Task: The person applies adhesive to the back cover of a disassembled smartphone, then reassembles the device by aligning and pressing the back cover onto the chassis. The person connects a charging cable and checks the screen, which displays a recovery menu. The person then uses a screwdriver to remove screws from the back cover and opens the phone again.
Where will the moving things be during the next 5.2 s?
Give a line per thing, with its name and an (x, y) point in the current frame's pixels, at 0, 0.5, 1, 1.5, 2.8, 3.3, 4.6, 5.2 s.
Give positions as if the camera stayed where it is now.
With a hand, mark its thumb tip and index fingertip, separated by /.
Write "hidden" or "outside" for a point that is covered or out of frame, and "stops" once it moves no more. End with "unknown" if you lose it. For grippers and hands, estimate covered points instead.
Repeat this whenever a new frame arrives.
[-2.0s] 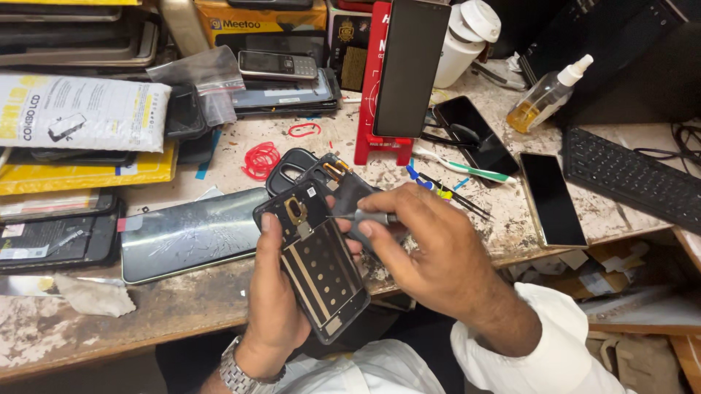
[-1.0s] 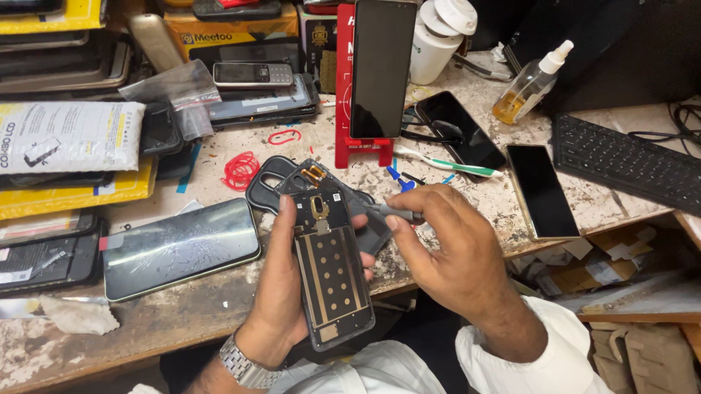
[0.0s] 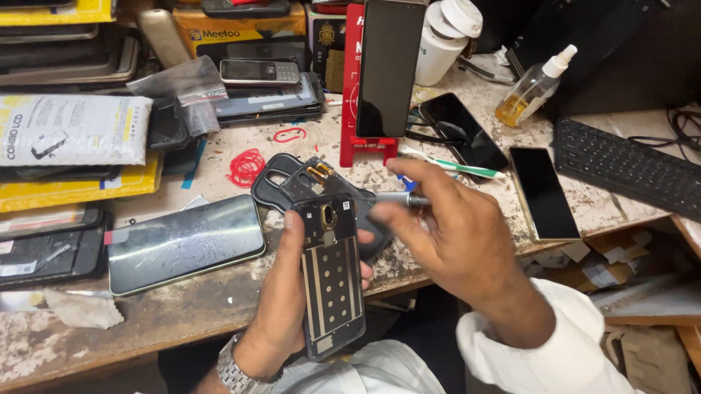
gray precision screwdriver: (391, 199) (389, 202) (390, 221) (395, 217) (384, 212) (384, 208) (405, 212) (394, 216)
right hand: (388, 214)/(398, 169) (383, 209)/(384, 188) (388, 230)/(386, 216) (388, 228)/(393, 209) (386, 228)/(381, 206) (373, 228)/(389, 177) (401, 222)/(402, 208) (390, 224)/(393, 207)

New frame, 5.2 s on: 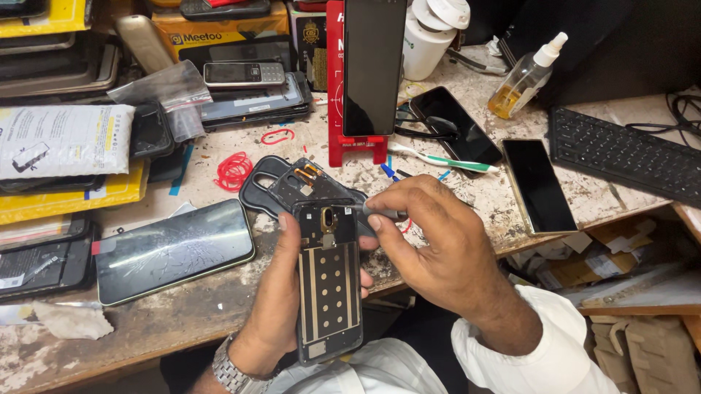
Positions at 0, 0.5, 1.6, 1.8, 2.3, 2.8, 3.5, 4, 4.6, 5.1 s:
gray precision screwdriver: (381, 213) (379, 211) (369, 206) (371, 203) (396, 202) (395, 221) (383, 222) (376, 218) (370, 216) (376, 215)
left hand: (280, 216)/(365, 238) (283, 217)/(360, 234) (288, 215)/(361, 235) (288, 216)/(362, 237) (279, 210)/(361, 232) (274, 205)/(362, 221) (292, 222)/(363, 231) (287, 219)/(362, 233) stops
right hand: (377, 222)/(379, 205) (372, 222)/(377, 203) (380, 224)/(375, 202) (374, 219)/(376, 199) (400, 213)/(393, 198) (395, 235)/(394, 218) (372, 234)/(383, 209) (373, 235)/(380, 191) (376, 232)/(371, 210) (378, 225)/(374, 212)

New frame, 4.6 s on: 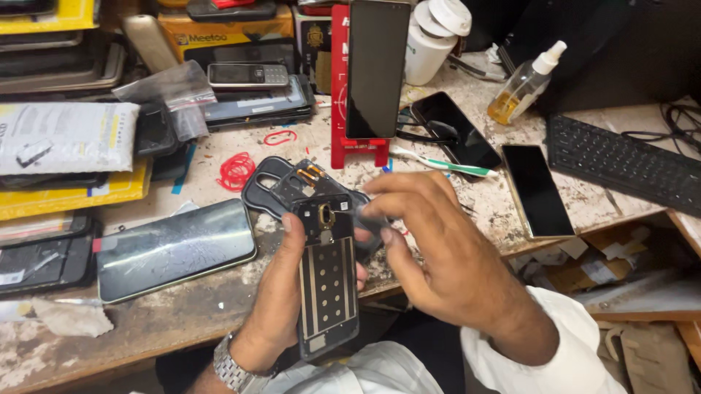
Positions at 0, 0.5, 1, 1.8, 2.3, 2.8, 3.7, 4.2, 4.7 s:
gray precision screwdriver: (373, 216) (378, 216) (384, 218) (361, 214) (362, 212) (363, 211) (399, 209) (386, 227) (360, 214)
left hand: (286, 216)/(360, 236) (284, 214)/(361, 238) (282, 211)/(364, 237) (279, 216)/(363, 242) (287, 220)/(362, 243) (285, 221)/(357, 239) (269, 208)/(362, 231) (273, 206)/(365, 228) (285, 214)/(364, 242)
right hand: (380, 232)/(375, 210) (380, 226)/(376, 213) (385, 228)/(382, 214) (363, 226)/(361, 210) (361, 215)/(358, 189) (369, 215)/(361, 194) (390, 215)/(390, 201) (381, 236)/(382, 220) (358, 227)/(362, 210)

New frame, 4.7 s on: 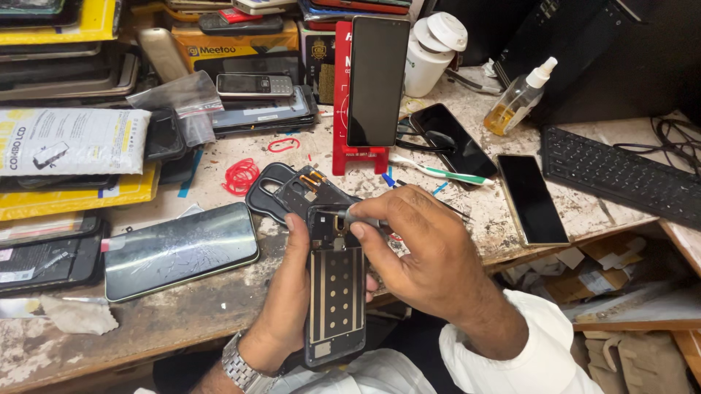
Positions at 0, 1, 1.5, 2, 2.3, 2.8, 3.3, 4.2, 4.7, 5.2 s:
gray precision screwdriver: (360, 218) (350, 214) (351, 210) (355, 207) (363, 208) (366, 218) (349, 228) (347, 216) (353, 218) (404, 210)
left hand: (288, 218)/(364, 247) (294, 221)/(360, 248) (289, 216)/(361, 247) (282, 217)/(356, 242) (279, 212)/(357, 237) (282, 215)/(364, 242) (288, 220)/(359, 252) (281, 216)/(355, 239) (279, 216)/(355, 243) (264, 210)/(359, 237)
right hand: (358, 230)/(362, 213) (357, 234)/(349, 210) (359, 229)/(352, 204) (357, 228)/(367, 187) (360, 221)/(361, 186) (361, 232)/(365, 205) (341, 233)/(350, 215) (348, 233)/(356, 197) (345, 234)/(351, 203) (402, 216)/(409, 203)

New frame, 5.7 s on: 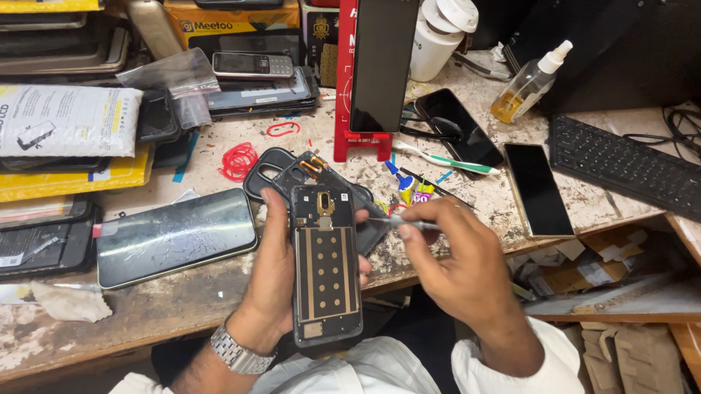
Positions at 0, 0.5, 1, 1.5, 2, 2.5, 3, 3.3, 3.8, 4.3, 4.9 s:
black smartphone with exposed copper-patterned back: (326, 266) (327, 239) (266, 194) (264, 192) (276, 191) (271, 189) (270, 185) (271, 185) (268, 184) (271, 182) (315, 188)
gray precision screwdriver: (407, 222) (372, 261) (399, 237) (380, 249) (369, 247) (370, 240) (370, 237) (372, 234) (373, 234) (392, 229) (400, 244)
left hand: (262, 192)/(365, 216) (269, 189)/(360, 194) (295, 219)/(304, 179) (297, 217)/(306, 179) (308, 219)/(313, 183) (303, 215)/(309, 179) (304, 214)/(310, 177) (302, 212)/(308, 175) (303, 210)/(310, 176) (303, 209)/(310, 176) (335, 217)/(347, 189)
right hand: (407, 231)/(409, 219) (379, 279)/(400, 265) (405, 241)/(412, 229) (383, 252)/(388, 245) (369, 260)/(371, 246) (369, 243)/(369, 225) (371, 238)/(371, 219) (375, 253)/(368, 230) (377, 249)/(376, 233) (395, 244)/(392, 229) (399, 256)/(400, 241)

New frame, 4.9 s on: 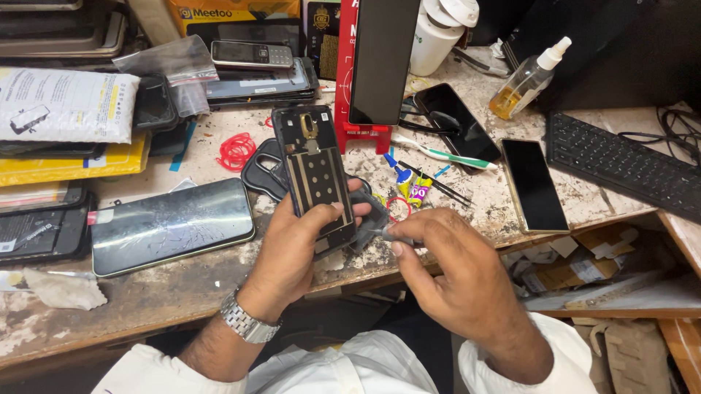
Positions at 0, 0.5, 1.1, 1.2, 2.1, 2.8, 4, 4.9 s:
gray precision screwdriver: (399, 235) (380, 236) (375, 233) (370, 231) (385, 216) (381, 217) (385, 236) (371, 233)
left hand: (334, 209)/(346, 182) (331, 207)/(344, 177) (335, 206)/(348, 180) (332, 203)/(346, 176) (330, 196)/(344, 170) (332, 195)/(343, 168) (340, 201)/(351, 174) (342, 197)/(352, 172)
right hand: (398, 248)/(399, 232) (380, 251)/(384, 232) (374, 241)/(379, 226) (379, 253)/(373, 235) (383, 222)/(383, 194) (377, 231)/(383, 198) (382, 248)/(386, 232) (380, 252)/(372, 231)

